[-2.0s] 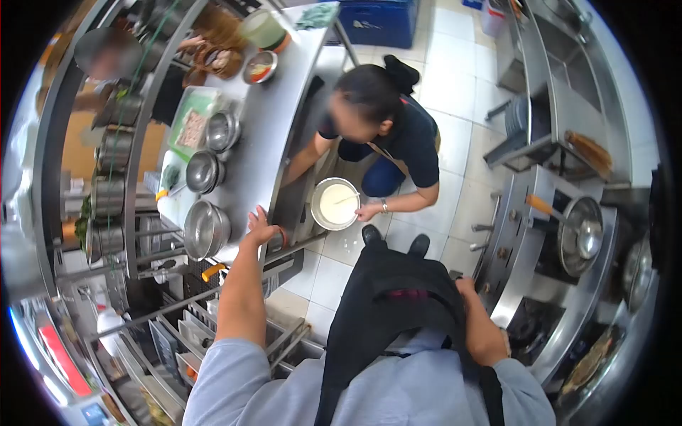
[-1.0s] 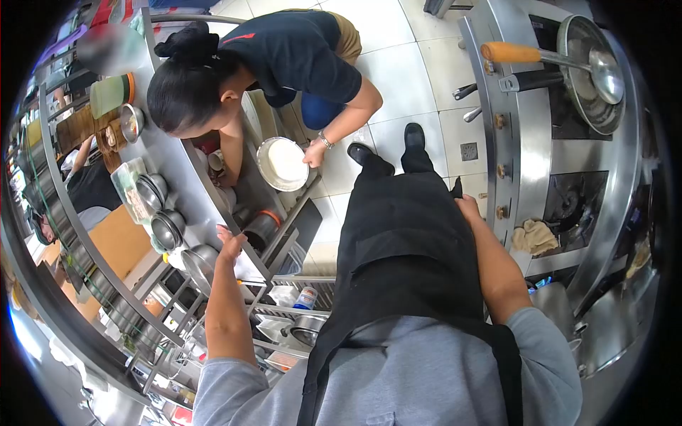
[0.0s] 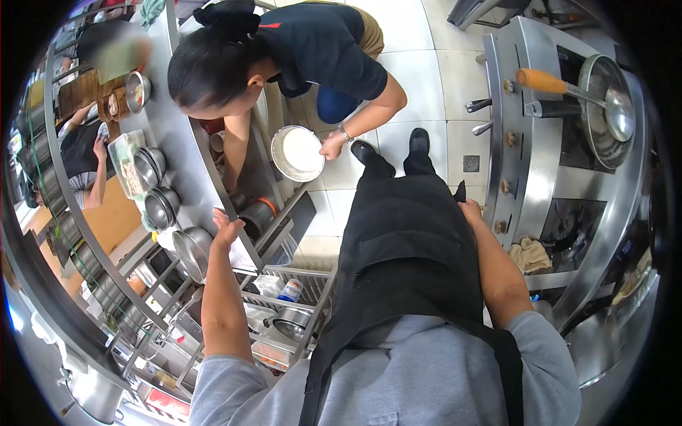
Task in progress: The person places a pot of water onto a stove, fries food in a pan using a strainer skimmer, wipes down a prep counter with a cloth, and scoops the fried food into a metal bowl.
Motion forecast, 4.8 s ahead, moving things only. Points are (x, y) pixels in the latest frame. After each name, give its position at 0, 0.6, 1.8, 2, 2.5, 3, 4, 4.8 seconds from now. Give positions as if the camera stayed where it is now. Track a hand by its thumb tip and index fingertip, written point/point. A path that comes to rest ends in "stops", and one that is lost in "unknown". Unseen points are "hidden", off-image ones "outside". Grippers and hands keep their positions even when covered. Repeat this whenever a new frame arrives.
left hand: (243, 218)/(215, 209) (243, 218)/(213, 208) (246, 216)/(212, 209) (241, 223)/(209, 215) (240, 223)/(207, 216) (237, 227)/(206, 218) (238, 227)/(208, 218) (133, 136)/(127, 122)
right hand: (458, 201)/(458, 201) (456, 197)/(457, 198) (439, 167)/(442, 163) (432, 166)/(437, 164) (424, 158)/(425, 157) (431, 170)/(436, 168) (434, 155)/(442, 153) (468, 189)/(471, 192)

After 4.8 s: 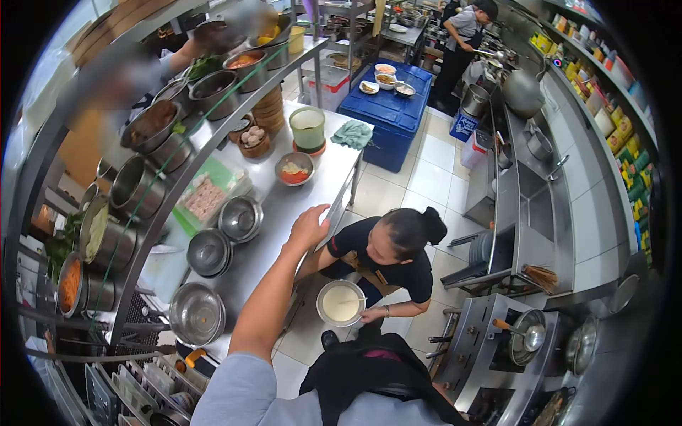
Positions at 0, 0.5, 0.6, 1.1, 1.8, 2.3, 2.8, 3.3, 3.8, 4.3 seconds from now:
teal cleaning cloth: (352, 134) (352, 134) (355, 134) (344, 147) (275, 221) (259, 257) (256, 274) (258, 276) (253, 278) (259, 202)
stack of small steel bowls: (241, 218) (241, 218) (241, 218) (241, 218) (241, 218) (241, 218) (240, 219) (235, 219) (201, 251) (200, 253)
left hand: (326, 218)/(327, 203) (357, 150)/(359, 136) (361, 141)/(364, 127) (358, 155)/(359, 144) (285, 229)/(281, 221) (258, 265)/(255, 257) (256, 286)/(252, 277) (257, 286)/(250, 278) (258, 285)/(253, 277) (253, 210)/(250, 196)
right hand: (421, 384)/(421, 386) (439, 367)/(435, 369) (439, 364)/(435, 367) (446, 354)/(439, 360) (433, 346)/(429, 349) (398, 316)/(402, 319) (246, 221)/(260, 220) (246, 211)/(249, 209) (209, 247)/(222, 241) (327, 274)/(323, 267)

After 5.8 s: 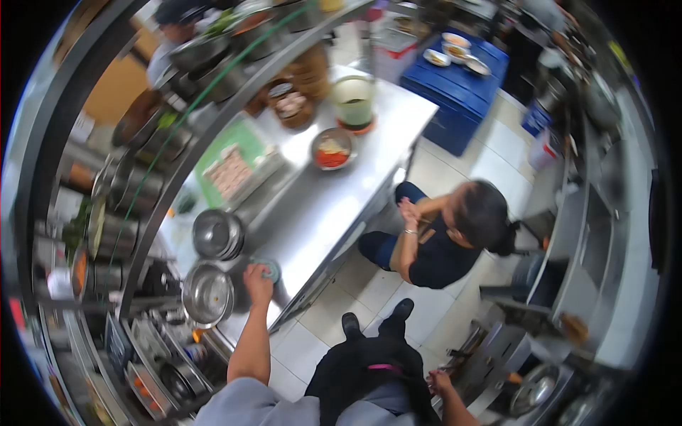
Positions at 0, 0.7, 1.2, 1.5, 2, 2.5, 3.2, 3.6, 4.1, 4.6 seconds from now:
teal cleaning cloth: (265, 269) (287, 254) (311, 214) (284, 261) (222, 368) (260, 310) (262, 273) (247, 289) (251, 259) (270, 291)
left hand: (263, 275)/(267, 270) (299, 263)/(305, 261) (331, 228)/(328, 210) (297, 270)/(289, 256) (220, 374)/(217, 367) (264, 321)/(258, 310) (251, 286)/(254, 274) (237, 299)/(240, 288) (255, 262)/(242, 251) (267, 300)/(272, 291)
right hand: (431, 369)/(429, 370) (424, 373)/(421, 372) (433, 371)/(432, 371) (448, 351)/(447, 352) (443, 341)/(444, 342) (447, 358)/(447, 359) (459, 381)/(456, 382) (463, 343)/(461, 342) (468, 372)/(467, 373) (465, 352)/(465, 350)

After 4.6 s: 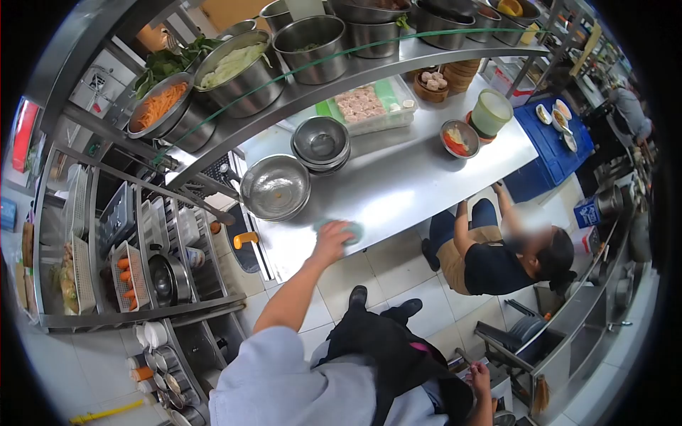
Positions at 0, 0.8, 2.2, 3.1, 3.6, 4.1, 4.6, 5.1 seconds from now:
teal cleaning cloth: (341, 231) (296, 223) (330, 255) (323, 219) (323, 219) (323, 219) (323, 219) hidden
left hand: (340, 239)/(351, 232) (298, 230)/(301, 215) (332, 264)/(335, 268) (384, 304)/(397, 294) (320, 334)/(318, 324) (316, 371)/(320, 361) (357, 362)/(357, 355) outside
right hand: (472, 364)/(472, 363) (452, 351)/(452, 350) (442, 368)/(440, 370) (400, 376)/(400, 372) (346, 396)/(344, 394) (316, 402)/(313, 396) (310, 419)/(309, 410) (302, 424)/(303, 419)

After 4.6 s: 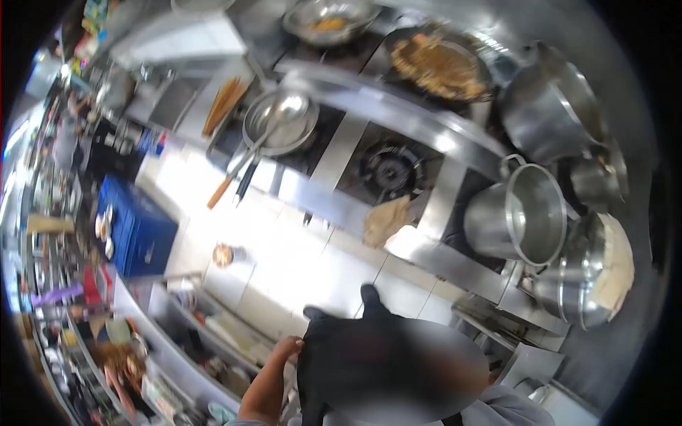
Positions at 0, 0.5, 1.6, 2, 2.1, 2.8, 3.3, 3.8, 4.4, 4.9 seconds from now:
mesh strainer skimmer: (448, 64) (448, 64) (451, 42) (433, 14) (435, 19) (433, 45) (433, 41) (428, 60) stops
battered fried shrimp: hidden hidden (430, 17) (430, 17) (430, 17) (435, 20) (439, 39) (435, 35) (441, 31) (450, 31)
left hand: (305, 337)/(305, 337) (365, 84)/(367, 88) (396, 53)/(397, 57) (376, 17)/(374, 16) (375, 18)/(372, 15) (365, 11)/(366, 9) (369, 4)/(367, 8) (359, 25)/(358, 33) (364, 49)/(368, 54) (417, 77)/(419, 77)
right hand: (405, 334)/(397, 339) (422, 332)/(418, 331) (353, 337)/(354, 334) (377, 329)/(376, 327) (372, 333)/(371, 330) (361, 334)/(363, 331) (366, 337)/(367, 334) (364, 343)/(364, 340) (386, 340)/(383, 336) (396, 346)/(391, 342)

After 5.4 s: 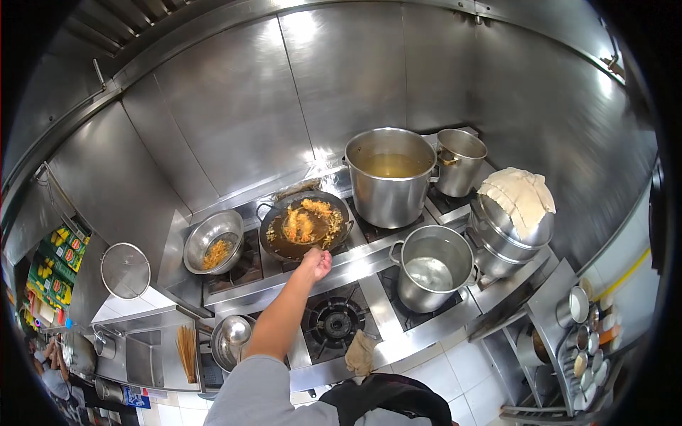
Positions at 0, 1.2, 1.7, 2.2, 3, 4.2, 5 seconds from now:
large steel mixing bowl: hidden hidden hidden outside (397, 353) (339, 290) (336, 307)
mesh strainer skimmer: (300, 226) hidden hidden hidden (286, 224) (311, 260) (323, 289)
battered fried shrimp: (304, 222) hidden hidden hidden (277, 233) (294, 265) (311, 321)
left hand: (325, 251)/(326, 249) (375, 301)/(381, 299) unknown
right hand: (447, 419)/(446, 417) outside unknown

